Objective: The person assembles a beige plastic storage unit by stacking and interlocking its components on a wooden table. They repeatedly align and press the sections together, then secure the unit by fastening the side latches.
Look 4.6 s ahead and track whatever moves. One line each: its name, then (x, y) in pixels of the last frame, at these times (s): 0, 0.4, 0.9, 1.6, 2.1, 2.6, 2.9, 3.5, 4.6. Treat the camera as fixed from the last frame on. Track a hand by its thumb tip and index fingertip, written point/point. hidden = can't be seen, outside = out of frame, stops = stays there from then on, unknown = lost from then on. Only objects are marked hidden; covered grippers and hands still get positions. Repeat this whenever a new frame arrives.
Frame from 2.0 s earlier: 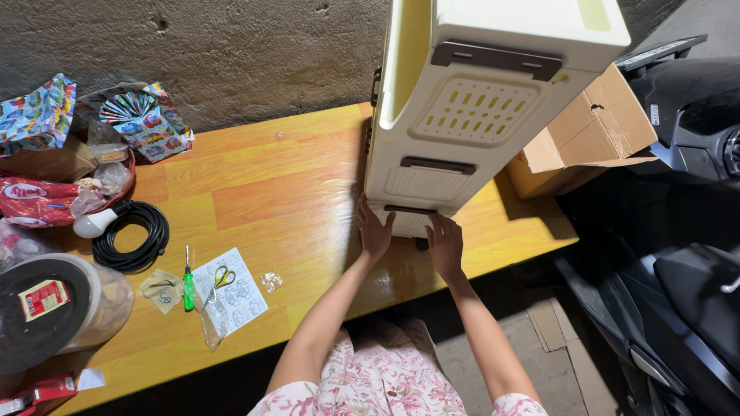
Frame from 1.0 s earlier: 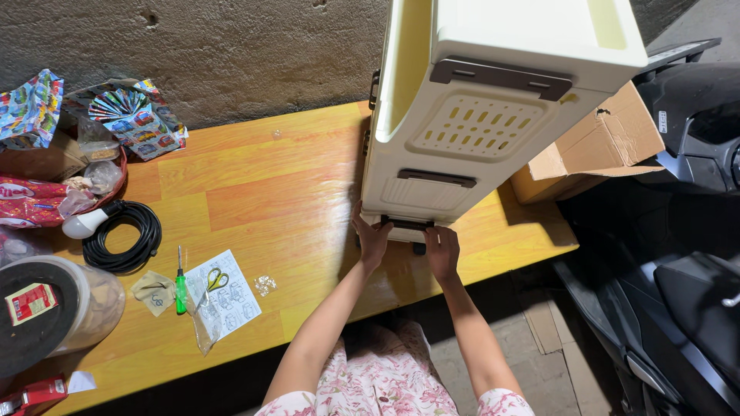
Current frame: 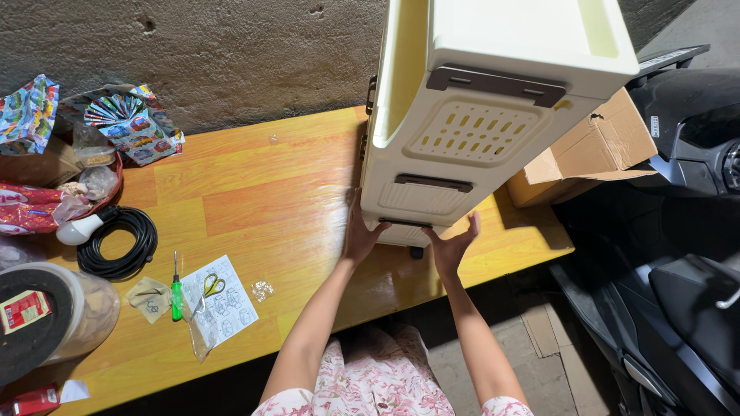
beige plastic storage unit: (465, 125) (465, 124) (466, 120) (473, 119) (474, 114) (476, 113) (476, 112) (475, 111) (479, 102)
left hand: (390, 224)/(358, 188) (390, 221)/(357, 190) (389, 219)/(359, 189) (416, 184)/(411, 177) (414, 186)/(413, 179) (416, 199)/(411, 190) (414, 199)/(409, 192) (413, 191)/(404, 186) (458, 177)/(448, 144)
right hand: (425, 227)/(470, 215) (422, 225)/(453, 208) (425, 222)/(458, 207) (464, 190)/(469, 187) (458, 194)/(466, 189) (458, 199)/(463, 196) (456, 202)/(463, 198) (468, 202)/(473, 193) (474, 187)/(463, 185)

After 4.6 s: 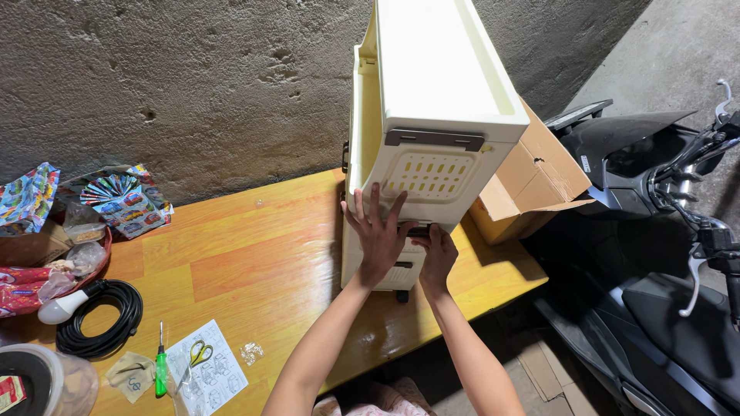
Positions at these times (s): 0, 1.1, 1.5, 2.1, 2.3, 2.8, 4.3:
left hand: (417, 219)/(403, 192) (390, 230)/(396, 221) (384, 236)/(380, 227) (382, 231)/(372, 216) (384, 227)/(332, 197) (387, 226)/(345, 191) (389, 224)/(341, 191)
right hand: (435, 227)/(426, 226) (434, 234)/(435, 231) (425, 241)/(435, 232) (429, 235)/(437, 230) (430, 230)/(455, 224) (430, 228)/(463, 208) (421, 223)/(465, 203)

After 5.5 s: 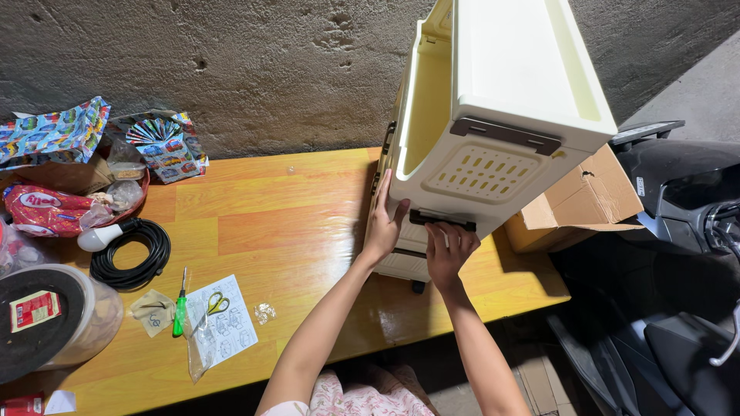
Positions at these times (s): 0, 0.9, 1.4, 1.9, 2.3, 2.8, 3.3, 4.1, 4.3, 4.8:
right hand: (429, 228)/(429, 225) (435, 223)/(433, 222) (430, 222)/(434, 221) (430, 229)/(432, 230) (427, 228)/(431, 227) (424, 221)/(431, 218) (425, 224)/(427, 219) (434, 240)/(431, 236) (437, 234)/(437, 232) (445, 229)/(439, 219)

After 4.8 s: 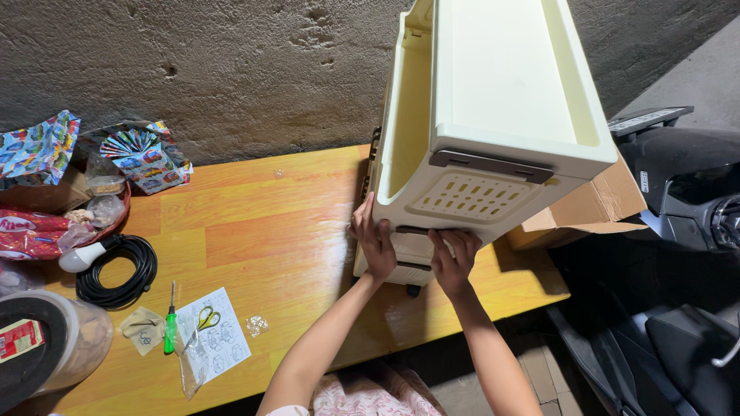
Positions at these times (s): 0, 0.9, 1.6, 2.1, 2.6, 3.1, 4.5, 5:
left hand: (384, 220)/(372, 195) (402, 223)/(374, 195) (406, 221)/(375, 195) (417, 224)/(373, 193) (417, 221)/(376, 194) (420, 232)/(378, 198) (441, 225)/(438, 240) (417, 234)/(408, 246)
right hand: (438, 240)/(432, 231) (470, 230)/(503, 215) (468, 227)/(501, 216) (465, 227)/(500, 211) (467, 225)/(500, 217) (458, 241)/(497, 228) (463, 231)/(457, 227) (467, 231)/(462, 232)

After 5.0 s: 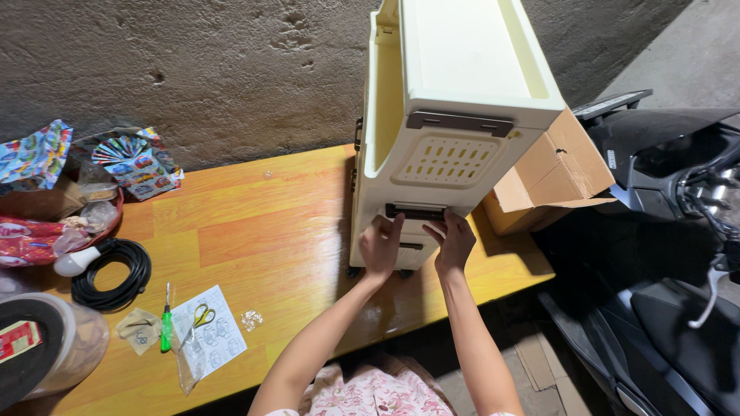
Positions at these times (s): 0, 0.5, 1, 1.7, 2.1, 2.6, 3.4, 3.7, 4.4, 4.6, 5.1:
beige plastic storage unit: (443, 136) (444, 139) (434, 136) (399, 132) (402, 123) (395, 122) (344, 121) (333, 114) (317, 111) (315, 118) (327, 116)
left hand: (400, 217)/(393, 230) (416, 194)/(383, 157) (412, 197)/(368, 161) (411, 199)/(360, 181) (387, 208)/(356, 181) (344, 183)/(326, 162) (324, 200)/(298, 183) (389, 187)/(348, 174) (387, 175)/(387, 158) stops
right hand: (448, 212)/(444, 214) (447, 212)/(449, 214) (443, 208)/(446, 212) (436, 197)/(437, 201) (461, 183)/(447, 186) (468, 164)/(441, 154) (421, 134)/(391, 129) (406, 125)/(373, 124) (387, 162)/(384, 169) stops

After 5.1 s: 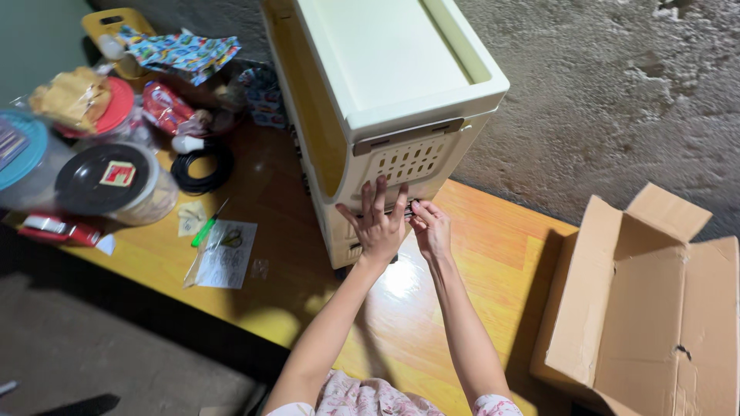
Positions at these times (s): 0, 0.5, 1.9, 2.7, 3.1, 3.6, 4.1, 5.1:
left hand: (403, 203)/(402, 186) (402, 199)/(397, 182) (397, 198)/(394, 183) (400, 205)/(397, 183) (397, 208)/(401, 184) (349, 212)/(332, 198) (354, 204)/(332, 195) (358, 208)/(337, 197)
right hand: (417, 203)/(414, 205) (412, 201)/(410, 202) (412, 202)/(413, 204) (413, 199)/(413, 201) (417, 202)/(415, 203) (367, 219)/(366, 215) stops

